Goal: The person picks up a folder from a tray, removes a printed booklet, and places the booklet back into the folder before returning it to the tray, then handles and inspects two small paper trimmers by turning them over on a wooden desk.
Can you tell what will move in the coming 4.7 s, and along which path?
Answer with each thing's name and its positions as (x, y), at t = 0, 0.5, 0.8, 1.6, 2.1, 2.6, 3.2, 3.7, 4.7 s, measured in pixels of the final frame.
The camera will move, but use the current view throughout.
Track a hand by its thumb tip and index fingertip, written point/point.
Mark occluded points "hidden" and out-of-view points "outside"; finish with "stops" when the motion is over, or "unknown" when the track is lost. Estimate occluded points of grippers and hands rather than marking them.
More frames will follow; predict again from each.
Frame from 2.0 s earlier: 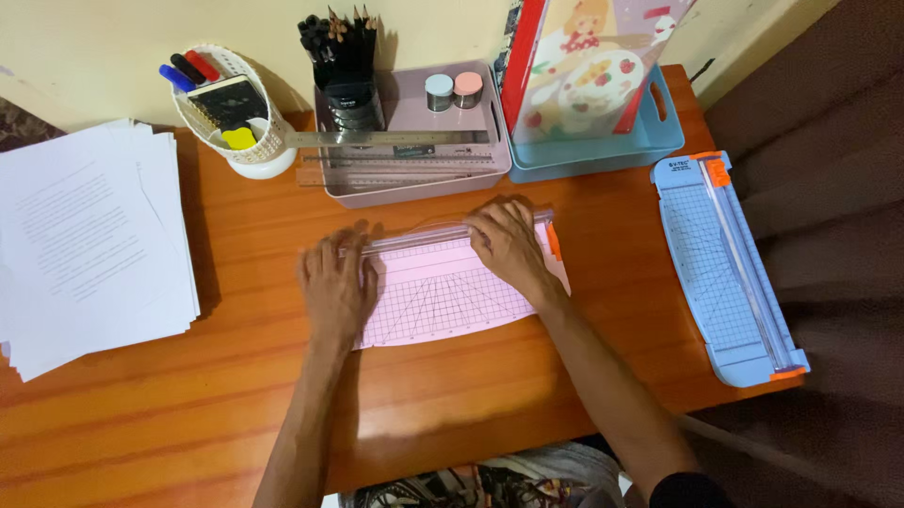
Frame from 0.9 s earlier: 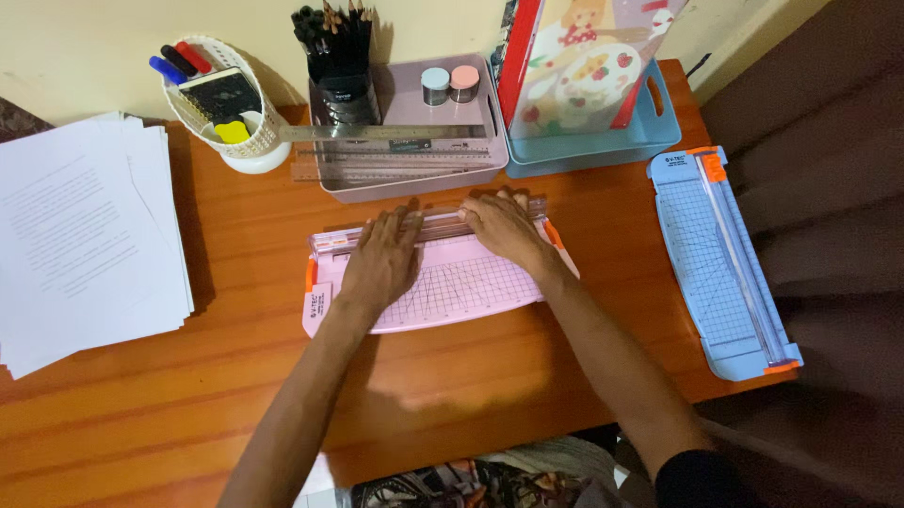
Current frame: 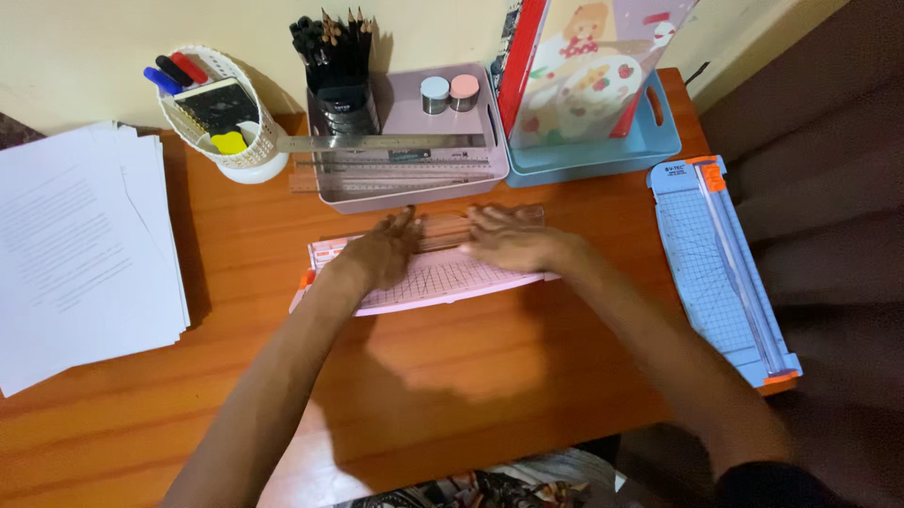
left hand: (405, 252)/(420, 220) (416, 253)/(420, 220) (428, 254)/(432, 221) (387, 285)/(380, 259) (406, 298)/(390, 259) (384, 307)/(350, 271) (380, 307)/(348, 270) (435, 307)/(418, 272) (463, 324)/(434, 285)
right hand: (466, 250)/(471, 222) (445, 256)/(451, 227) (446, 259)/(447, 254) (440, 275)/(458, 235) (438, 284)/(457, 234) (441, 301)/(459, 251) (502, 283)/(526, 239) (471, 310)/(490, 263) (516, 298)/(540, 255)

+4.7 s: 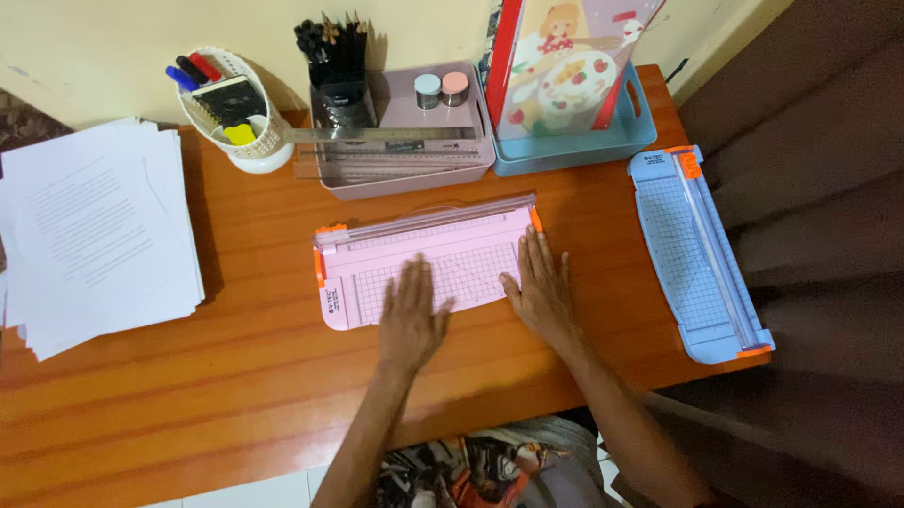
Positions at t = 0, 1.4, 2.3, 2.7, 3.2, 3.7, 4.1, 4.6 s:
pink paper trimmer: (434, 264) (434, 264) (434, 264) (434, 264) (432, 257) (435, 252) (431, 241) (429, 241)
left hand: (451, 300)/(424, 264) (392, 307)/(363, 273) (387, 331)/(362, 291) (412, 322)/(409, 288) (411, 314)/(413, 286) (415, 279)/(397, 272) (417, 257)/(411, 223) (422, 252)/(412, 210)
right hand: (502, 278)/(524, 237) (510, 308)/(534, 263) (501, 307)/(519, 263) (448, 320)/(442, 282) (450, 309)/(442, 284) (448, 272)/(446, 251) (432, 253)/(433, 208) (506, 236)/(525, 190)

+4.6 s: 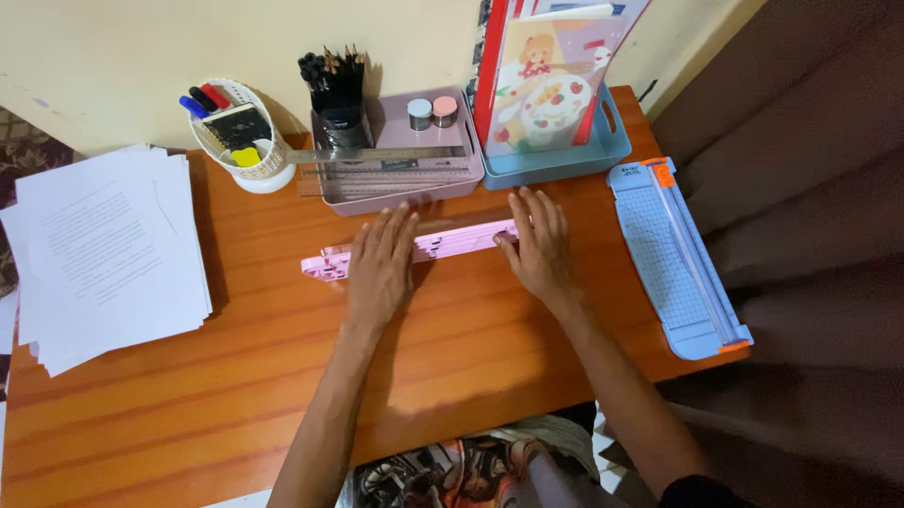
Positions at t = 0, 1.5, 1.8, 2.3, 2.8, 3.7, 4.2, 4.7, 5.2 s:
pink paper trimmer: (428, 244) (432, 260) stops
left hand: (422, 253)/(411, 215) (358, 250)/(318, 228) (362, 249)/(330, 228) (365, 255)/(333, 237) (412, 244)/(386, 213) (379, 273)/(342, 239) (376, 272)/(339, 240) (442, 279)/(412, 237) (390, 316)/(364, 263)
right hand: (499, 239)/(514, 196) (489, 232)/(524, 195) (487, 233)/(509, 203) (452, 252)/(469, 215) (489, 241)/(511, 206) (460, 250)/(481, 214) (469, 277)/(482, 237) (474, 304)/(489, 245) (477, 303)/(492, 245)

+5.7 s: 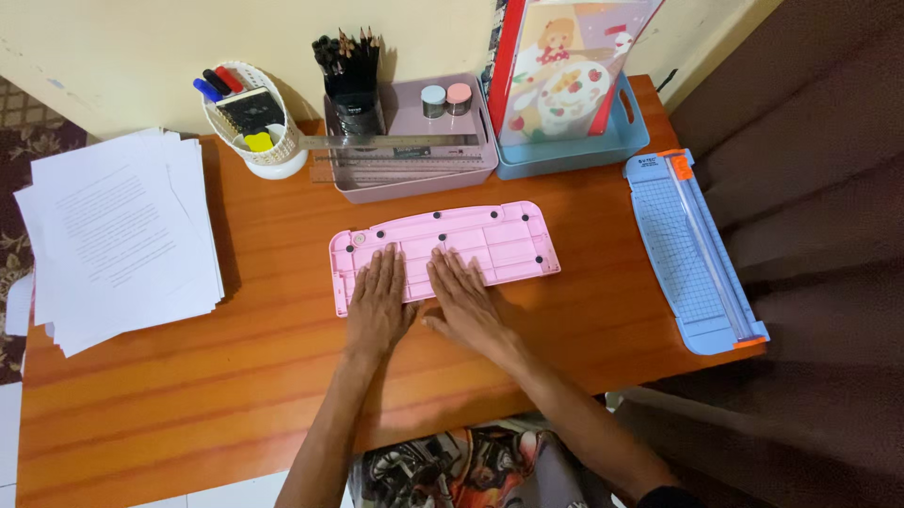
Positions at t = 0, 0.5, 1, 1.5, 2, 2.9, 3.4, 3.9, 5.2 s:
pink paper trimmer: (444, 255) (444, 255) (444, 255) (444, 255) (446, 260) (443, 231) (439, 232) (440, 226) (447, 256)
left hand: (423, 299)/(398, 252) (417, 297)/(394, 251) (450, 322)/(434, 273) (414, 307)/(403, 267) (419, 289)/(412, 266) (419, 236)/(396, 228) (417, 235)/(395, 225) (416, 236)/(395, 224) (358, 261)/(318, 230)
right hand: (425, 320)/(431, 260) (509, 290)/(520, 246) (515, 282)/(523, 246) (505, 287)/(500, 252) (508, 267)/(504, 249) (447, 250)/(450, 197) (539, 207)/(564, 162) (536, 223)/(559, 199) (461, 227)/(462, 218)

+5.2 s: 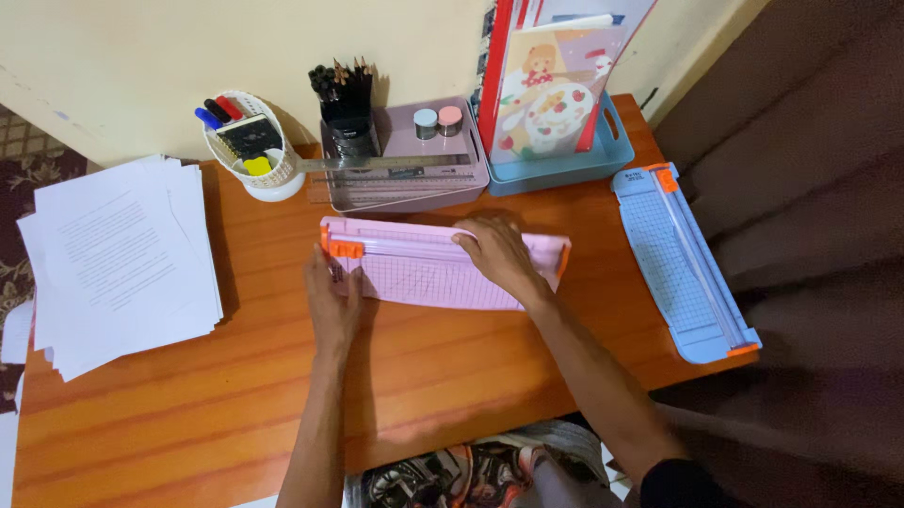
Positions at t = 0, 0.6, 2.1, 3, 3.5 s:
pink paper trimmer: (444, 265) (456, 289) (535, 300) (589, 277) (598, 270)
left hand: (357, 272)/(317, 242) (363, 261)/(356, 241) (506, 308)/(503, 232) (555, 284)/(571, 212) (563, 276)/(583, 205)
right hand: (456, 237)/(457, 228) (457, 288)/(467, 247) (504, 315)/(522, 276) (556, 287)/(582, 253) (564, 279)/(591, 248)

